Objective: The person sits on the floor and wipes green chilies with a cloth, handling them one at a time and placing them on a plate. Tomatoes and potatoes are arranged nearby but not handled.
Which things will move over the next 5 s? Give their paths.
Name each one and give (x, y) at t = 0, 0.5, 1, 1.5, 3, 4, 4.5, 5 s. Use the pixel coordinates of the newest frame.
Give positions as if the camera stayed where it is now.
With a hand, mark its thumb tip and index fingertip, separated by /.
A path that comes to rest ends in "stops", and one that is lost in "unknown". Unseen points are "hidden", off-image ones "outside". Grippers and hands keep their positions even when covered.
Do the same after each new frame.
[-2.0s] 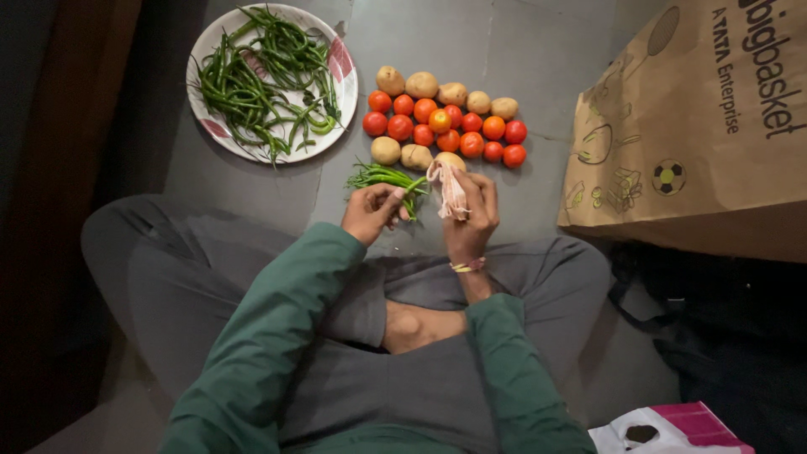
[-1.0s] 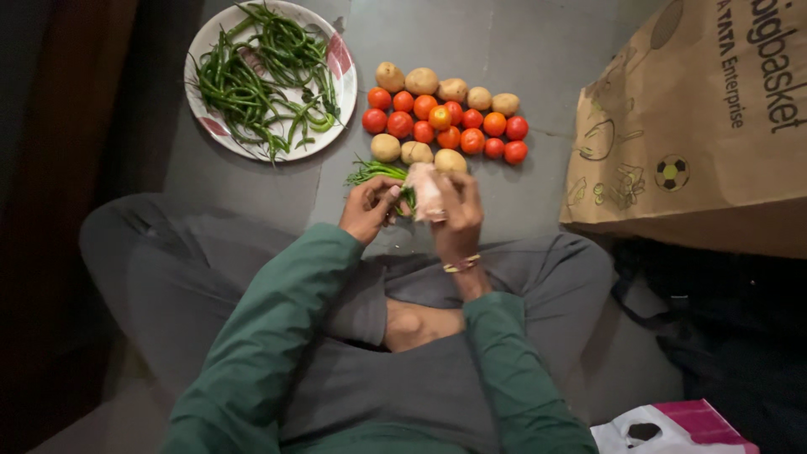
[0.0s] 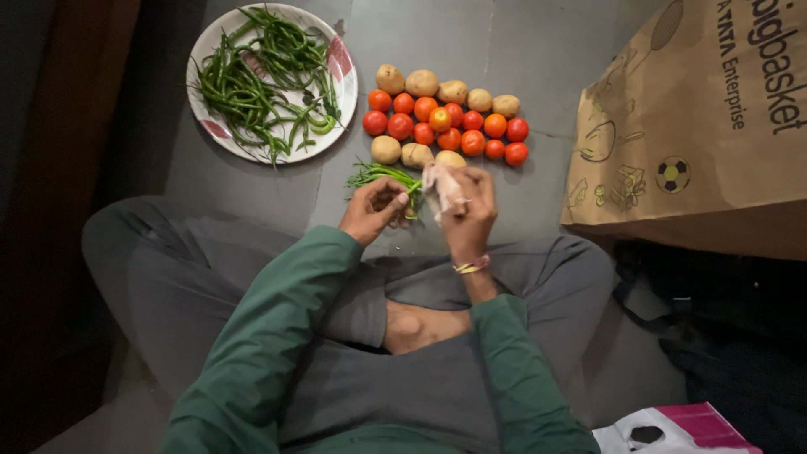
curved green chili: (415, 185) (418, 182) (423, 184) (416, 176) (407, 168) (414, 172) stops
left hand: (405, 197)/(406, 197) (398, 191)/(401, 194) (403, 192)/(406, 197) (398, 187)/(396, 187) (392, 180)/(389, 178) (395, 190)/(392, 184) stops
right hand: (451, 195)/(450, 166) (460, 193)/(462, 167) (438, 184)/(441, 166) (441, 189)/(439, 169) (441, 192)/(437, 171) (455, 188)/(445, 173) (448, 188)/(440, 175) (442, 193)/(436, 176)

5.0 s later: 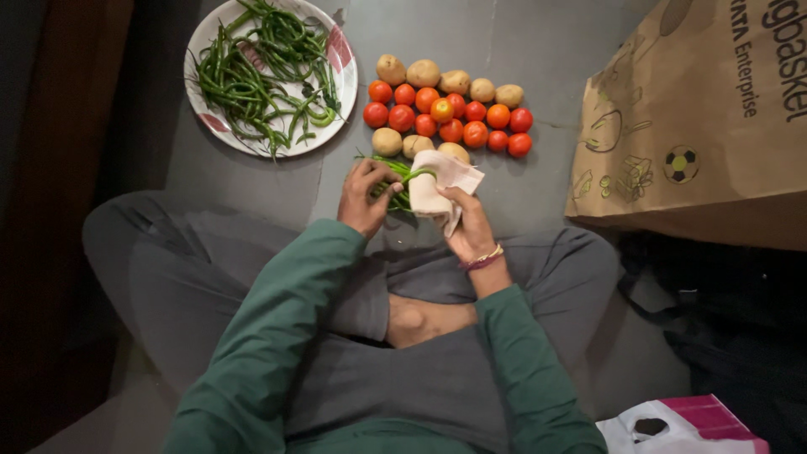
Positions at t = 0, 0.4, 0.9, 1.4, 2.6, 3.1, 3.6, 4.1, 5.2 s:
pale pink cloth: (441, 185) (434, 187) (446, 182) (455, 178) (406, 206) (418, 186) (407, 190) (419, 193) (453, 177)
curved green chili: (417, 172) (409, 163) (404, 159) (399, 154) (376, 145) hidden hidden hidden hidden
left hand: (398, 187)/(394, 179) (395, 179)/(390, 177) (392, 176)/(387, 172) (391, 175)/(393, 176) (373, 169)/(382, 168) (400, 185)/(399, 178) (398, 185)/(394, 178) (400, 188)/(395, 176) (408, 197)/(406, 189)
right hand: (444, 188)/(438, 172) (438, 191)/(437, 172) (448, 186)/(445, 167) (456, 184)/(474, 161) (399, 228)/(404, 194) (419, 197)/(414, 171) (409, 211)/(406, 180) (420, 212)/(412, 186) (449, 187)/(450, 162)

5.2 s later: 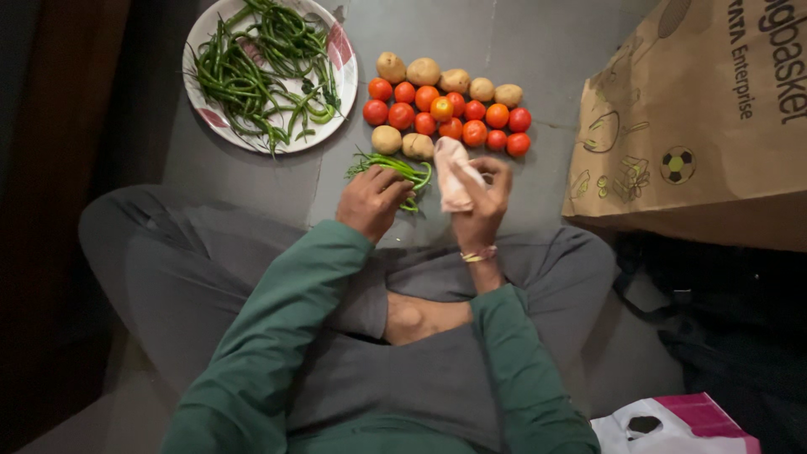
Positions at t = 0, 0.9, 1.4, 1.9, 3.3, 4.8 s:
pale pink cloth: (455, 175) (427, 179) (418, 200) (414, 204) (411, 207) (435, 221)
left hand: (410, 195)/(409, 186) (401, 185)/(402, 186) (396, 177)/(398, 173) (393, 171)/(401, 171) (384, 168)/(393, 170) (403, 160)/(398, 155)
right hand: (451, 185)/(453, 159) (425, 196)/(426, 169) (420, 196)/(419, 176) (420, 200)/(418, 177) (404, 230)/(417, 196) (424, 177)/(421, 177)

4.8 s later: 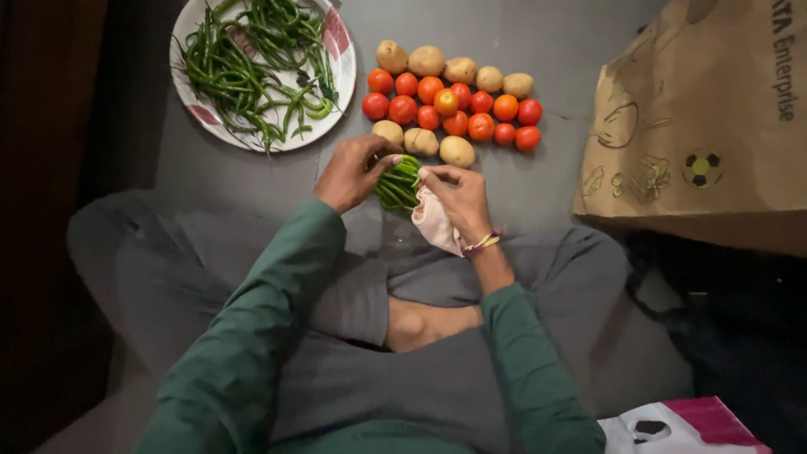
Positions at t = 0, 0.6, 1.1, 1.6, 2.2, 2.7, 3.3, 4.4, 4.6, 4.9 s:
pale pink cloth: (435, 221) (420, 222) (462, 202) (502, 169) (502, 169) (499, 172) (500, 169) (490, 170) (483, 179) (478, 177)
left hand: (400, 158)/(395, 152) (396, 166)/(389, 154) (391, 147)/(374, 135) (234, 68)/(236, 66) (218, 68)/(208, 63) (247, 51)/(225, 59) (237, 25)/(228, 39) (379, 164)/(384, 147) (387, 166)/(382, 138) (389, 165)/(385, 134)
right hand: (423, 174)/(421, 173) (416, 178)/(422, 180) (488, 152)/(462, 159) (519, 160)/(509, 144) (522, 160)/(511, 144) (524, 159)/(512, 146) (525, 158)/(512, 143) (503, 180)/(501, 160) (493, 185)/(513, 159) (481, 181)/(508, 161)

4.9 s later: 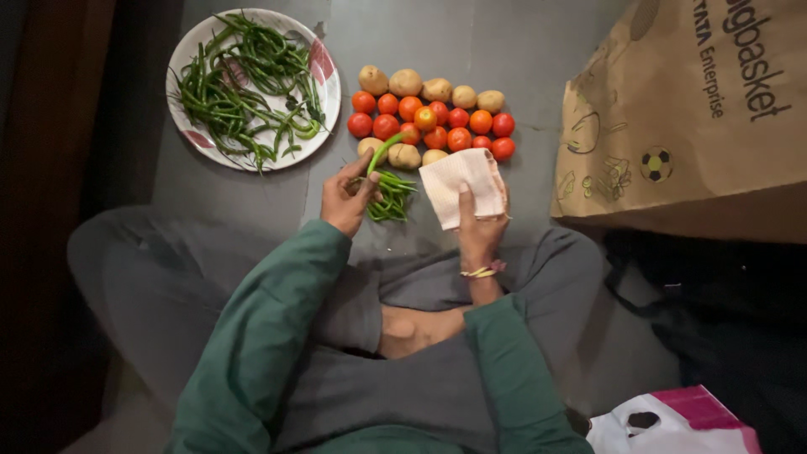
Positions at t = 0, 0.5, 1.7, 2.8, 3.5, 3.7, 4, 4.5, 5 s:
pale pink cloth: (462, 185) (421, 191) (404, 187) (429, 183) (398, 189) (411, 177) (412, 187) (453, 176) (459, 171)
long green chili: (382, 150) (398, 170) hidden (400, 176) (417, 143) (423, 145) (433, 148) (418, 169) (418, 172)
left hand: (377, 179)/(373, 151) (390, 183)/(389, 167) (391, 196)/(394, 175) (385, 183)/(390, 175) (383, 188)/(388, 178) (388, 192)/(394, 180) (387, 189)/(394, 181) (393, 197)/(400, 183) (394, 200)/(402, 187)
right hand: (464, 188)/(488, 169) (421, 206)/(432, 183) (399, 208)/(393, 184) (426, 203)/(429, 178) (397, 209)/(389, 184) (409, 204)/(411, 174) (409, 208)/(405, 183) (446, 182)/(459, 159) (453, 176)/(465, 153)

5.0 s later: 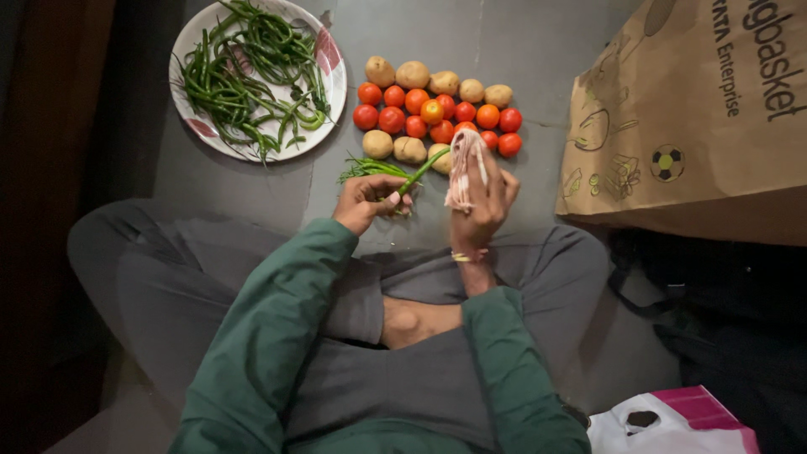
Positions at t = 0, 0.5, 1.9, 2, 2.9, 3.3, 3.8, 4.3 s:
pale pink cloth: (465, 169) (469, 167) (410, 188) (396, 193) (425, 175) (407, 184) (399, 191) (410, 188)
long green chili: (422, 170) (427, 173) (421, 147) (418, 151) (401, 169) (429, 151) (419, 152) (419, 148)
left hand: (398, 198)/(406, 184) (398, 195)/(408, 183) (379, 187)/(391, 169) (377, 192)/(389, 171) (385, 182)/(393, 173) (382, 189)/(392, 174) stops
right hand: (459, 174)/(471, 151) (464, 170)/(478, 148) (419, 203)/(411, 179) (407, 211)/(392, 189) (429, 188)/(429, 158) (413, 197)/(409, 166) (408, 204)/(398, 175) (422, 200)/(413, 169)

